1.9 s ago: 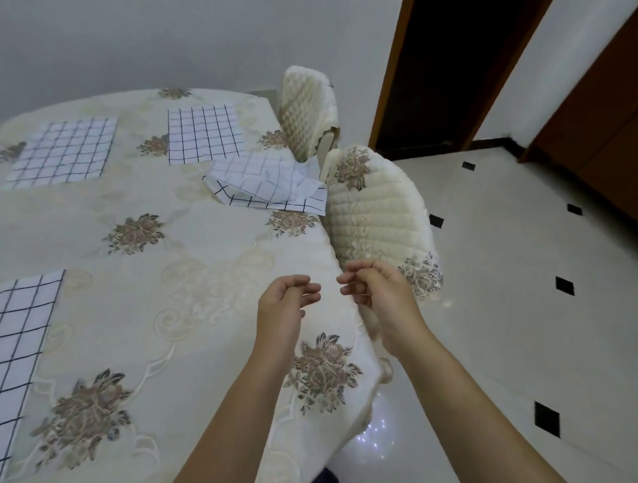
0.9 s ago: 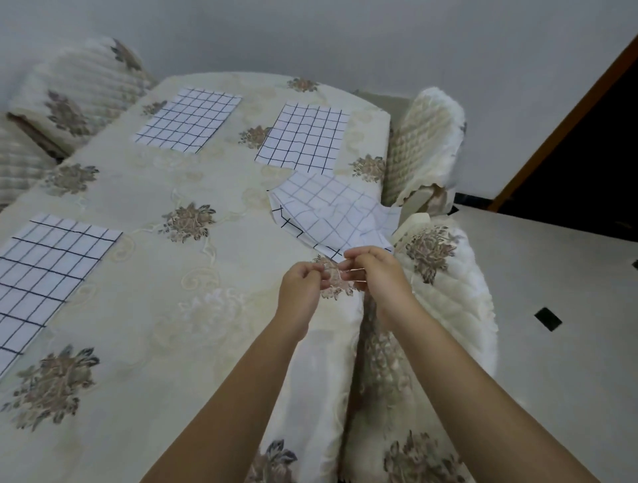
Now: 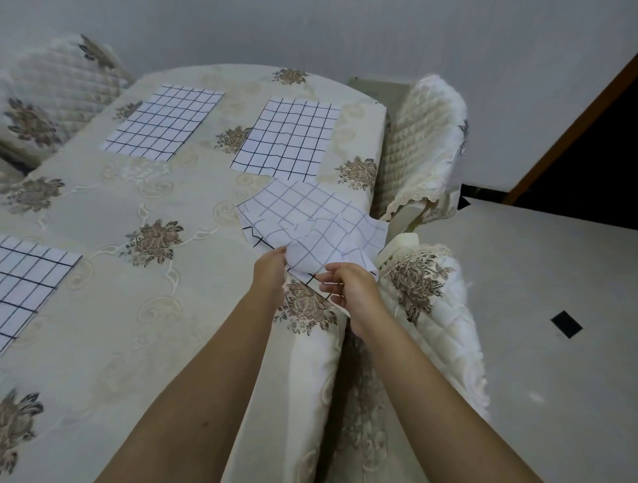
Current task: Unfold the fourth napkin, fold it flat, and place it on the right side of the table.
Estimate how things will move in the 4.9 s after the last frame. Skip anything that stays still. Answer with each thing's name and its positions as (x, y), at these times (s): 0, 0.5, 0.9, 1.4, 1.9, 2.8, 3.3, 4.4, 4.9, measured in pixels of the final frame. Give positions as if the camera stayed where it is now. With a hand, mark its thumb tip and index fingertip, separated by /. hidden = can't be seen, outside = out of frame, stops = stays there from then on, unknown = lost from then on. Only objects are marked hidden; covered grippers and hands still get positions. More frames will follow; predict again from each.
white grid-pattern napkin: (313, 229) (298, 246) (275, 275) (189, 327) (142, 362) (98, 408) (33, 461) (111, 416) (116, 409)
left hand: (289, 254)/(291, 247) (228, 295)/(233, 283) (165, 351)/(163, 345) (41, 404)/(42, 395) outside outside outside (33, 478)/(65, 448) outside/(75, 437)
right hand: (338, 278)/(325, 269) (293, 295)/(277, 288) (232, 330)/(221, 334) (181, 399)/(179, 391) (179, 452)/(213, 431) (150, 477)/(181, 436) outside (128, 433)/(134, 412) (92, 468)/(123, 422)

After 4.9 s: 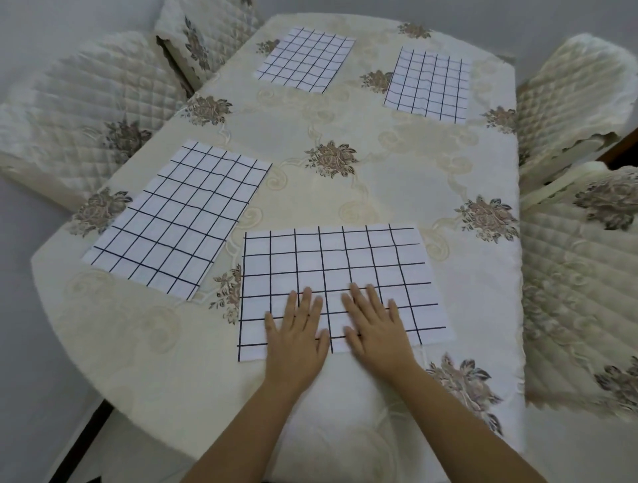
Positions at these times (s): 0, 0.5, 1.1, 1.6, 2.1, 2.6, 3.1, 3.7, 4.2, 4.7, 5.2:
left hand: (322, 330)/(314, 301) (298, 320)/(290, 294) (333, 298)/(320, 275) (335, 276)/(320, 255) (323, 255)/(310, 236) (280, 251)/(267, 229) (329, 298)/(325, 277) (291, 301)/(282, 283) (293, 328)/(291, 304) (343, 360)/(337, 326) (309, 388)/(322, 357)
right hand: (348, 318)/(348, 294) (387, 302)/(402, 281) (344, 292)/(344, 270) (341, 264)/(342, 245) (343, 248)/(348, 222) (385, 242)/(392, 218) (338, 293)/(337, 273) (381, 288)/(389, 265) (394, 325)/(398, 290) (363, 346)/(362, 314) (383, 370)/(376, 347)

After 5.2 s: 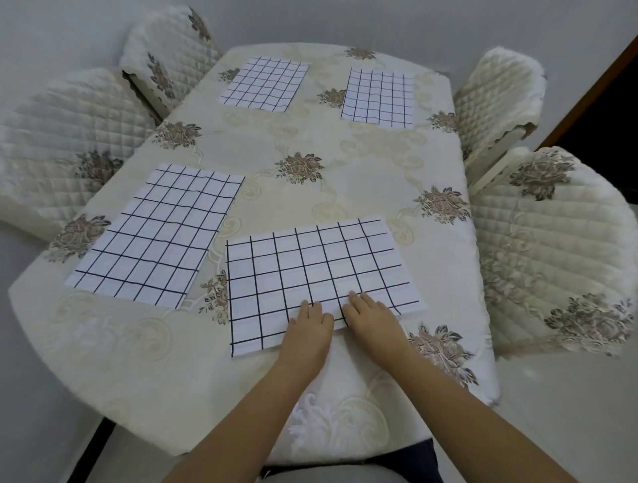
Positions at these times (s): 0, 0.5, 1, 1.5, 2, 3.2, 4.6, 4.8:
white grid-pattern napkin: (317, 281) (320, 270) (410, 250) (368, 280) (366, 279) (364, 265) stops
left hand: (303, 377)/(312, 345) (340, 277)/(347, 270) (407, 218)/(428, 217) (324, 264)/(328, 262) (302, 292)/(304, 297) (295, 294)/(297, 297) (296, 296)/(294, 294) (295, 299)/(292, 295)
right hand: (369, 348)/(359, 328) (373, 272)/(363, 270) (426, 234)/(417, 200) (382, 294)/(382, 276) (402, 296)/(406, 276) (403, 302)/(417, 273) (399, 305)/(417, 276) (398, 306)/(418, 277)

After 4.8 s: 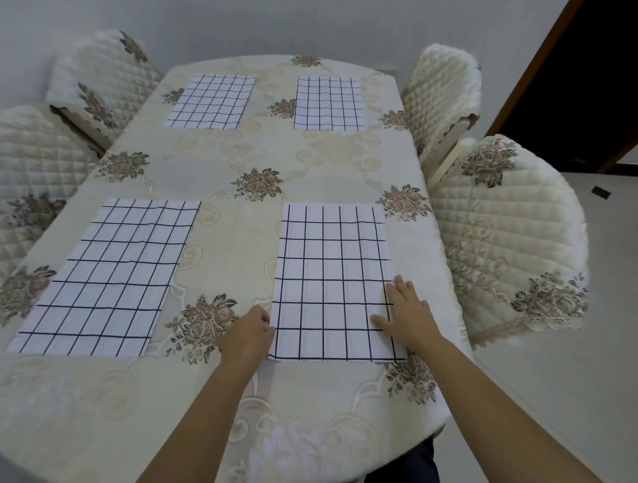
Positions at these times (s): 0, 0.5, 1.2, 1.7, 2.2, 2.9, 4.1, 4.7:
left hand: (267, 323)/(265, 319) (317, 321)/(313, 307) (280, 300)/(277, 295) (285, 257)/(275, 242) (315, 234)/(309, 226) (289, 247)/(275, 230) (272, 365)/(265, 360) (262, 407)/(262, 393)
right hand: (373, 313)/(388, 279) (324, 332)/(325, 319) (376, 288)/(378, 286) (364, 249)/(367, 230) (330, 224)/(328, 209) (384, 239)/(394, 223) (362, 329)/(355, 318) (297, 396)/(289, 387)

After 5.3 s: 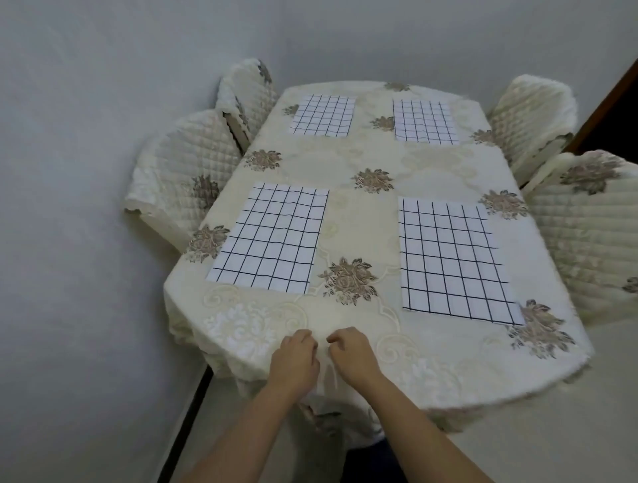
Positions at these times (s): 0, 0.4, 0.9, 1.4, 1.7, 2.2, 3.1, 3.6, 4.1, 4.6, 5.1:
left hand: (312, 347)/(315, 340) (293, 300)/(296, 286) (289, 276)/(281, 248) (290, 268)/(293, 252) (288, 285)/(293, 254) (288, 291)/(297, 251) (297, 289)/(302, 252) (288, 266)/(300, 249) (258, 256)/(265, 246) (245, 258)/(236, 241) (250, 264)/(239, 249)
right hand: (334, 343)/(327, 337) (321, 288)/(322, 287) (313, 253)/(318, 255) (304, 248)/(310, 252) (302, 244)/(311, 248) (317, 250)/(316, 261) (324, 250)/(325, 253) (295, 256)/(301, 249) (312, 261)/(322, 246) (309, 274)/(321, 262) (310, 252)/(315, 260)

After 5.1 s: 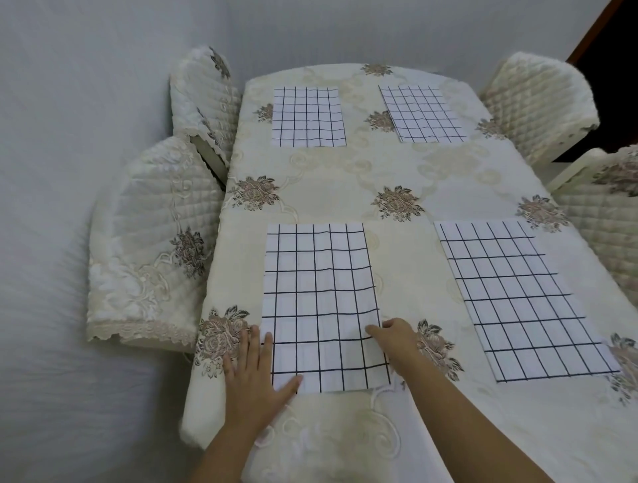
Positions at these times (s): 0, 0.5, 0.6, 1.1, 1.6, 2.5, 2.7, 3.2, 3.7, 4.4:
white grid-pattern napkin: (320, 300) (319, 299) (320, 296) (320, 283) stops
left hand: (297, 365)/(265, 334) (295, 362)/(266, 333) (294, 357)/(267, 328) (290, 337)/(265, 314) (288, 334)/(272, 309) (351, 350)/(347, 333) (429, 349)/(426, 334) (485, 333)/(461, 324) (486, 332)/(492, 335) (492, 318)/(467, 321)
right hand: (368, 328)/(374, 335) (373, 331)/(381, 342) (373, 328)/(377, 340) (372, 312)/(380, 323) (375, 335)/(387, 327) (444, 324)/(436, 314) (516, 325)/(509, 315) (580, 333)/(604, 329) (583, 334)/(591, 337) (573, 319)/(579, 323)

